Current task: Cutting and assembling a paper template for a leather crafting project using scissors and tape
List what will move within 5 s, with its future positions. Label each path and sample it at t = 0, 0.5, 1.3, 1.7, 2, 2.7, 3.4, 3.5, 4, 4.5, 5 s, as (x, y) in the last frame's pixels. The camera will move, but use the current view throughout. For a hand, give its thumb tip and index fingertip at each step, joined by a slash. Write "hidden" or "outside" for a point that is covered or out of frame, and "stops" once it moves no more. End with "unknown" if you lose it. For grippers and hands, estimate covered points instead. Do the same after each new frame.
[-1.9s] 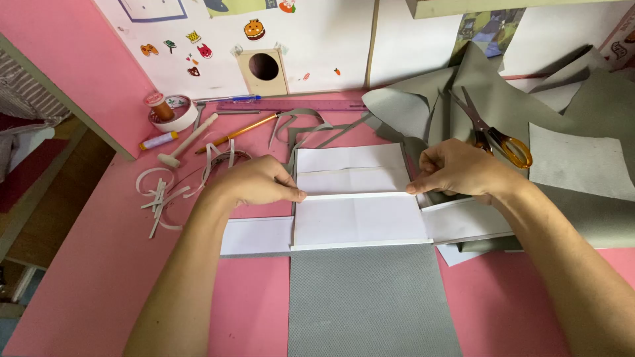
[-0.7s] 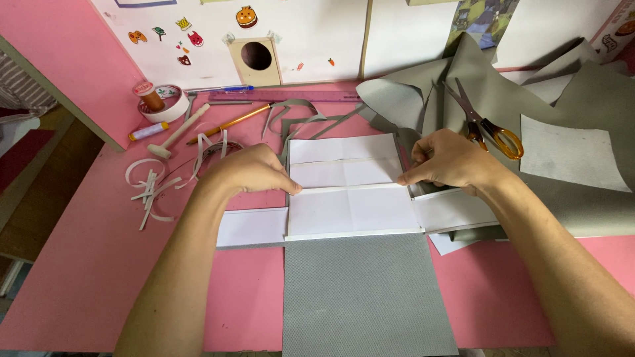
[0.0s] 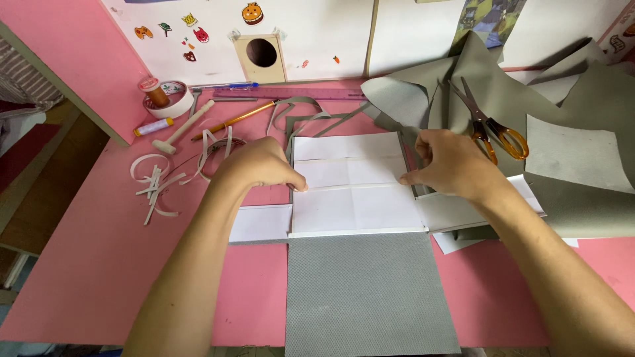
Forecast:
white paper template joined to gray leather: (355, 226) (354, 226) (352, 220) (357, 222) (379, 227) (393, 231) (388, 235) (388, 235) (383, 235) (355, 224) (357, 226)
narrow white tape strip with backing: (353, 185) (351, 186) (351, 183) (351, 183) (366, 181) (397, 176) (397, 179) (397, 179) (396, 180) (143, 128) hidden
left hand: (296, 192)/(285, 186) (343, 163)/(326, 147) (268, 168)/(238, 158) (400, 182)/(388, 158) (411, 179)/(410, 173) (421, 181)/(421, 176) (422, 184)/(424, 178) (422, 184)/(423, 176) (412, 188)/(407, 183) (118, 124)/(126, 135) (265, 175)/(270, 161)
right hand: (409, 182)/(423, 165) (408, 181)/(422, 168) (412, 179)/(421, 165) (424, 162)/(417, 156) (419, 160)/(417, 155) (424, 157)/(432, 127) (421, 158)/(428, 132) (422, 159)/(427, 132) (411, 179)/(414, 137) (405, 202)/(394, 135) (411, 198)/(398, 137)

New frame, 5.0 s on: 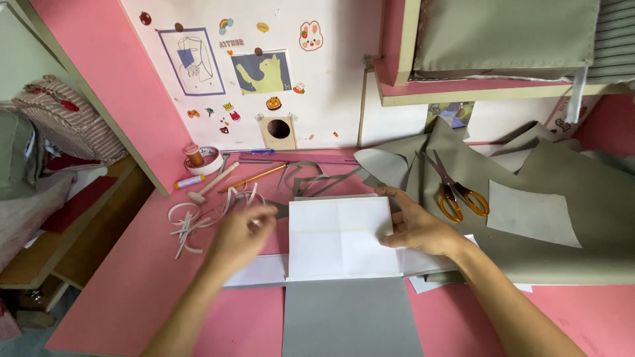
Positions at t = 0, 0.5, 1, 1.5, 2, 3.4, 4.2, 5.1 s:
white paper template joined to gray leather: (343, 266) (344, 268) (343, 269) (342, 269) (347, 264) (352, 277) stops
thin roll of double-sided tape: (244, 203) (244, 203) (244, 203) (244, 203) (244, 203) (249, 175) (349, 192) (360, 205)
left hand: (272, 221)/(277, 211) (297, 256)/(299, 227) (286, 255)/(298, 234) (289, 260)/(284, 258) (284, 300)/(291, 258) (222, 180)/(212, 175) (325, 195)/(331, 183) (334, 215)/(338, 209)
right hand: (386, 244)/(376, 195) (383, 242)/(372, 197) (383, 244)/(372, 197) (383, 244)/(371, 198) (392, 241)/(382, 178) (359, 258)/(355, 220) (344, 223)/(344, 211) (351, 231)/(345, 221)

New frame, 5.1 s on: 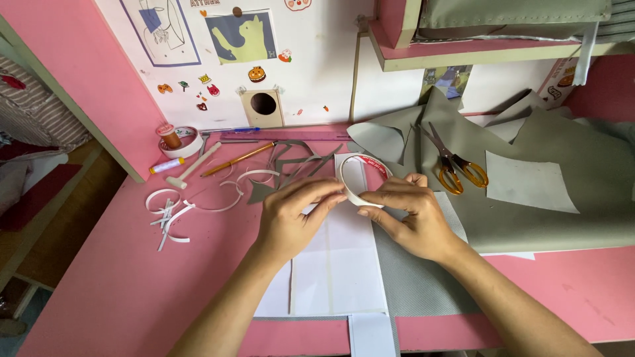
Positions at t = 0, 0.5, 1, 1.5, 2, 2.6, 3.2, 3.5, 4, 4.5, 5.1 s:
thin roll of double-sided tape: (366, 180) (367, 179) (395, 245) (413, 283) (414, 286) (424, 286) (475, 275) (518, 200) (411, 151) (351, 155) (365, 148)
orange-handled scissors: (449, 159) (449, 159) (449, 159) (449, 159) (449, 159) (449, 159) (449, 159) (449, 159) (449, 159) (449, 158) (453, 146)
white length of double-sided tape: hidden hidden (349, 270) (344, 307) (344, 310) (351, 312) (399, 311) (436, 197) (352, 116) (352, 137) (377, 151)
left hand: (344, 193)/(349, 186) (340, 192)/(346, 191) (309, 271)/(312, 272) (286, 314)/(286, 312) (287, 313)/(288, 310) (294, 321)/(293, 326) (340, 354)/outside outside (388, 177)/(383, 153) (353, 159)/(343, 136) (350, 166)/(333, 127)
right hand: (361, 210)/(354, 199) (360, 208)/(354, 198) (410, 275)/(398, 268) (406, 312)/(403, 302) (401, 317)/(401, 309) (400, 307)/(402, 304) (439, 286)/(447, 281) (480, 222)/(490, 219) (395, 179)/(399, 173) (451, 165)/(453, 150) (456, 159)/(448, 129)

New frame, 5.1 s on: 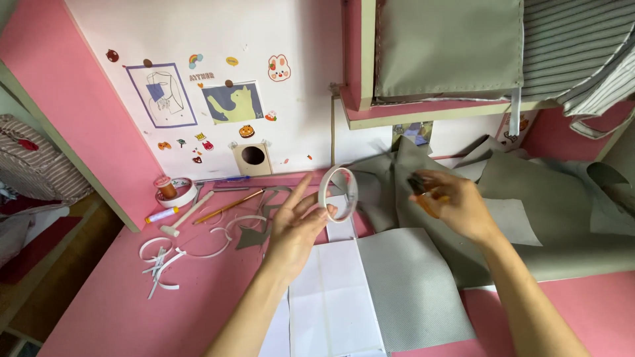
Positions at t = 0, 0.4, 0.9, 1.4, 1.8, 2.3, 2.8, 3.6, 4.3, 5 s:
thin roll of double-sided tape: (338, 194) (320, 190) (364, 224) (332, 234) (346, 232) (340, 236) (329, 235) (330, 228) (234, 223) (234, 223)
orange-handled scissors: (421, 188) (412, 205) (421, 184) (438, 183) (430, 183) (428, 190) (389, 238) (395, 219) (401, 205) (366, 235)
white length of double-sided tape: (350, 197) (366, 204) (386, 214) (380, 211) (376, 194) (348, 190) (342, 186) (327, 172) (307, 218) (329, 254)
left hand: (325, 211)/(310, 177) (299, 199)/(295, 176) (368, 253)/(372, 219) (346, 233)/(354, 221) (339, 231)/(340, 202) (340, 233)/(346, 207) (332, 226)/(336, 204) (318, 223)/(319, 197) (285, 246)/(287, 238) (293, 257)/(302, 263)
right hand: (422, 201)/(413, 175) (422, 213)/(403, 205) (397, 199)/(405, 177) (402, 197)/(422, 168) (405, 190)/(409, 165) (403, 200)/(409, 167) (382, 257)/(374, 228) (380, 245)/(384, 209) (386, 221)/(393, 195) (360, 255)/(355, 231)

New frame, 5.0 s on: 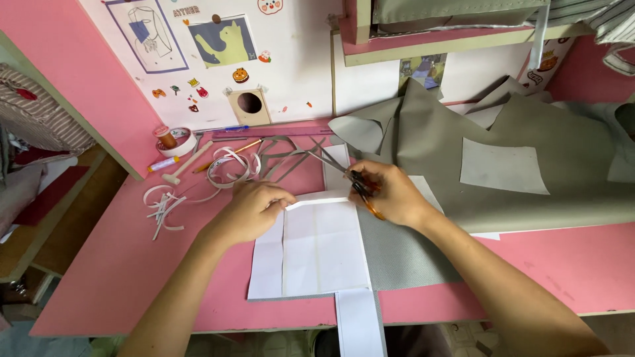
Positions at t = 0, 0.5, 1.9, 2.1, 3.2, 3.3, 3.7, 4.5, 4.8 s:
orange-handled scissors: (355, 179) (353, 181) (398, 145) (399, 144) (342, 198) stops
white length of double-sided tape: (319, 199) (319, 205) (348, 173) (326, 153) (293, 132) (288, 127) (285, 129) stops
left hand: (282, 202)/(291, 208) (284, 209)/(291, 210) (332, 181)/(334, 180) (324, 168)/(325, 158) (304, 155)/(260, 121) (305, 155)/(255, 120) (299, 153)/(227, 126) stops
right hand: (352, 201)/(348, 177) (351, 201)/(346, 183) (369, 162)/(379, 124) (370, 154)/(381, 121) (326, 212)/(320, 191) (325, 214)/(319, 191) (327, 212)/(322, 190) (322, 214)/(320, 192) (322, 215)/(319, 192)

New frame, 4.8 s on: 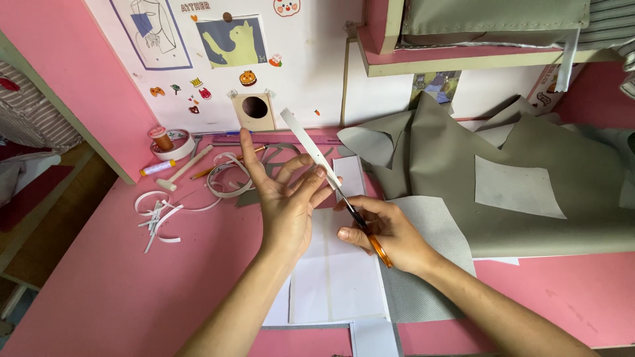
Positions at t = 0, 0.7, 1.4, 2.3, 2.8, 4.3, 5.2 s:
white length of double-sided tape: (309, 145) (305, 145) (300, 147) (311, 160) (309, 163) (305, 152) (321, 160)
left hand: (322, 170)/(244, 136) (310, 161)/(237, 129) (306, 164)/(245, 134) (311, 163)/(308, 159) (304, 163)/(299, 160) (307, 157)/(303, 154) (322, 166)/(319, 160)
right hand: (339, 235)/(335, 209) (341, 234)/(339, 209) (339, 234)/(339, 211) (337, 237)/(338, 210) (340, 232)/(338, 220) (340, 238)/(341, 228) (341, 236)/(342, 221)

